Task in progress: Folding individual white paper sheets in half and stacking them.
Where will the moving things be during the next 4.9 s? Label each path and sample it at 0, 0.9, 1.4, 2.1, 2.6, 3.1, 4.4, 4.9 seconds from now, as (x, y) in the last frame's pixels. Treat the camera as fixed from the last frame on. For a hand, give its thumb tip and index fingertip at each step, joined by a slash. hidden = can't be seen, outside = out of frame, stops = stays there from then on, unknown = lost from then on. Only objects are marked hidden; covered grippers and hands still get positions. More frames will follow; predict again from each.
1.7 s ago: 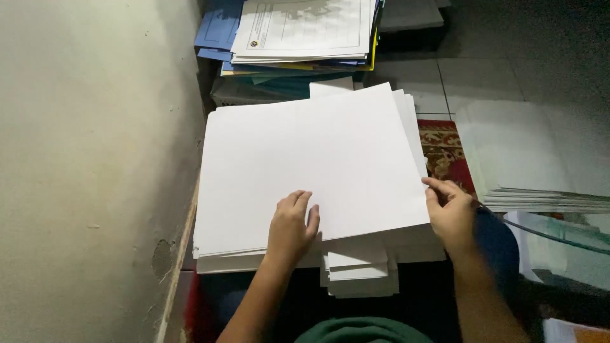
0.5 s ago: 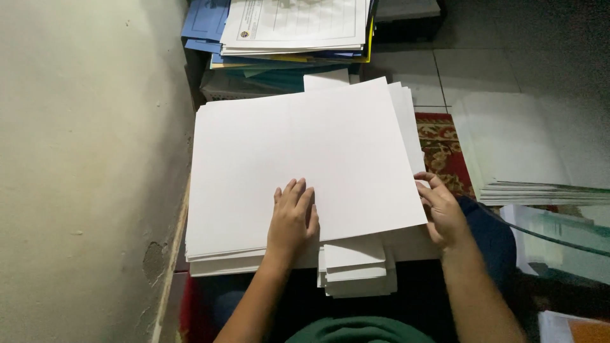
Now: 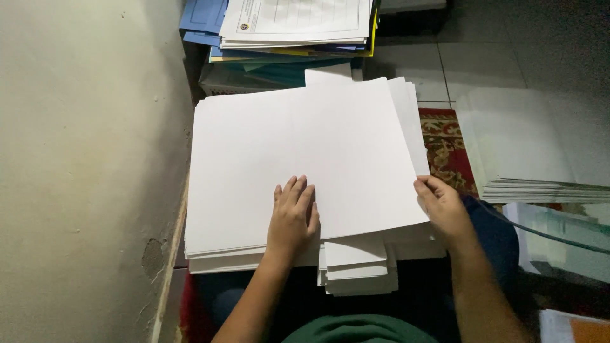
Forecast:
white paper sheet with printed cover: (303, 164) (330, 170) (326, 168) (269, 185) (271, 184) (270, 185) (277, 185) (272, 185)
left hand: (315, 206)/(314, 186) (328, 223)/(335, 203) (326, 224)/(333, 205) (197, 214)/(215, 180) (319, 171)/(318, 150) (303, 144)/(304, 121) (298, 140)/(295, 119) (297, 140)/(295, 120)
right hand: (416, 185)/(409, 185) (463, 171)/(454, 159) (457, 182)/(448, 161) (330, 214)/(325, 191) (323, 215)/(326, 185) (310, 186)/(319, 157) (300, 126)/(307, 102) (320, 191)/(322, 162)

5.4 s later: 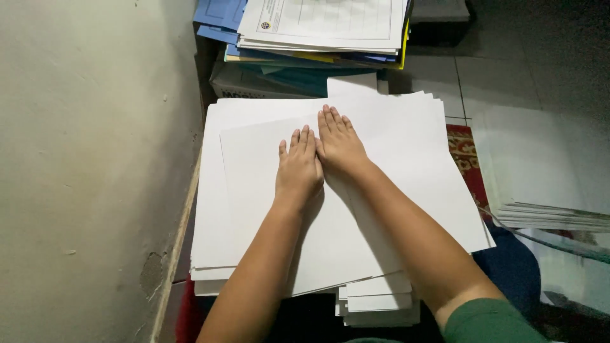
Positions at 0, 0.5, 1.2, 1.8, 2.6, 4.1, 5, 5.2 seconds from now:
left hand: (314, 158)/(313, 134) (318, 156)/(315, 133) (335, 128)/(327, 105) (317, 158)/(312, 135) (313, 158)/(310, 134) (338, 161)/(333, 143) (322, 154)/(312, 135) (335, 163)/(332, 148)
right hand: (314, 141)/(320, 115) (333, 201)/(337, 170) (343, 240)/(348, 205) (337, 225)/(339, 192) (330, 185)/(333, 157) (343, 254)/(345, 217) (335, 165)/(329, 140) (345, 209)/(340, 178)

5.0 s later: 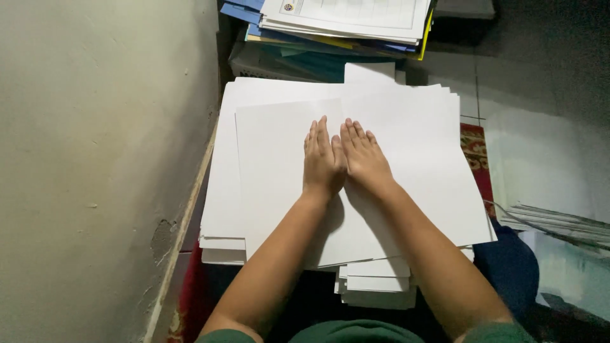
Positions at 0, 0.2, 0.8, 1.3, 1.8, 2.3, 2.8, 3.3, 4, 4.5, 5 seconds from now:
left hand: (335, 139)/(327, 120) (346, 149)/(345, 134) (357, 112)/(348, 91) (357, 138)/(344, 117) (338, 162)/(329, 140) (338, 157)/(321, 138) (344, 162)/(338, 138) (360, 111)/(344, 90) (341, 140)/(327, 115) (356, 152)/(350, 127) (362, 117)/(348, 93)
right hand: (346, 153)/(342, 128) (352, 196)/(349, 166) (354, 234)/(352, 202) (352, 233)/(351, 200) (342, 172)/(341, 146) (326, 125)/(334, 102) (348, 214)/(350, 182) (353, 231)/(350, 198) (340, 141)/(337, 117) (351, 209)/(354, 179) (357, 242)/(353, 209)

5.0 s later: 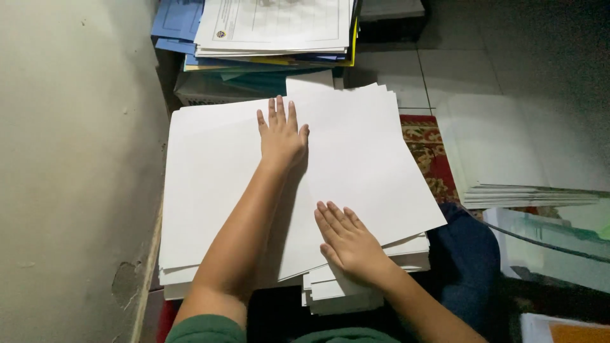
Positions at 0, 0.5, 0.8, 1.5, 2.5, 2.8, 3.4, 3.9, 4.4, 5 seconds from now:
white paper sheet with printed cover: (253, 198) (255, 209) (247, 222) hidden (272, 25) stops
white paper sheet: (313, 181) (313, 181) (313, 181) (313, 181) (308, 188) (308, 186) (326, 183) (273, 203) (278, 205) (282, 199)
left hand: (307, 125)/(291, 104) (315, 242)/(309, 211) (324, 267)/(303, 222) (307, 224)/(295, 198) (304, 224)/(299, 198) (307, 223)/(300, 199) (317, 204)/(319, 180) (173, 209)/(213, 194) (227, 217)/(187, 191) (306, 153)/(303, 133)
right hand: (319, 247)/(312, 214) (324, 228)/(313, 223) (306, 212)/(309, 198) outside (417, 187)/(419, 174) (422, 192)/(428, 179) (458, 178)/(440, 169) (342, 222)/(337, 197) (326, 221)/(326, 195) (315, 198)/(320, 167)

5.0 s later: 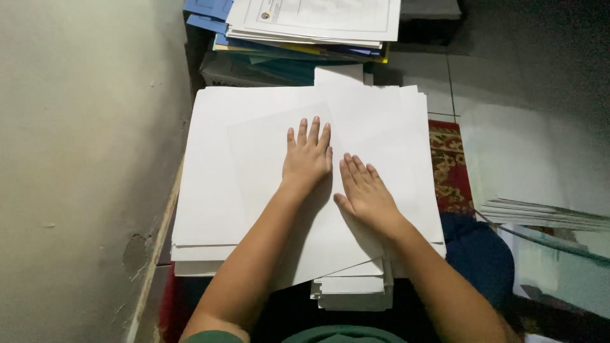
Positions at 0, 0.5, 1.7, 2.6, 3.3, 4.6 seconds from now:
left hand: (330, 148)/(329, 127) (322, 144)/(314, 123) (317, 145)/(313, 124) (318, 145)/(314, 121) (339, 117)/(328, 95) (325, 140)/(317, 123)
right hand: (333, 195)/(341, 164) (337, 191)/(343, 163) (353, 229)/(358, 198) (331, 152)/(343, 127) (353, 217)/(361, 188) (323, 131)/(326, 108)

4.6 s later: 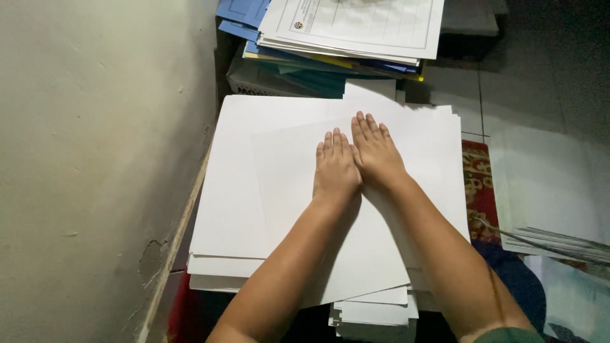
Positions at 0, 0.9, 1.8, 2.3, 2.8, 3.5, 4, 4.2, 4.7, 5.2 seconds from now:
left hand: (352, 156)/(344, 137) (353, 155)/(344, 134) (363, 125)/(355, 102) (370, 173)/(362, 147) (361, 148)/(357, 124) (355, 144)/(348, 121) (366, 163)/(369, 139) (375, 229)/(372, 196) (373, 148)/(365, 123) (369, 202)/(361, 170)
right hand: (349, 146)/(353, 121) (351, 149)/(356, 124) (374, 223)/(380, 193) (375, 221)/(381, 192) (374, 224)/(381, 195) (354, 144)/(356, 121) (373, 254)/(380, 221) (370, 253)/(381, 221) (372, 251)/(386, 220) (371, 252)/(381, 217)

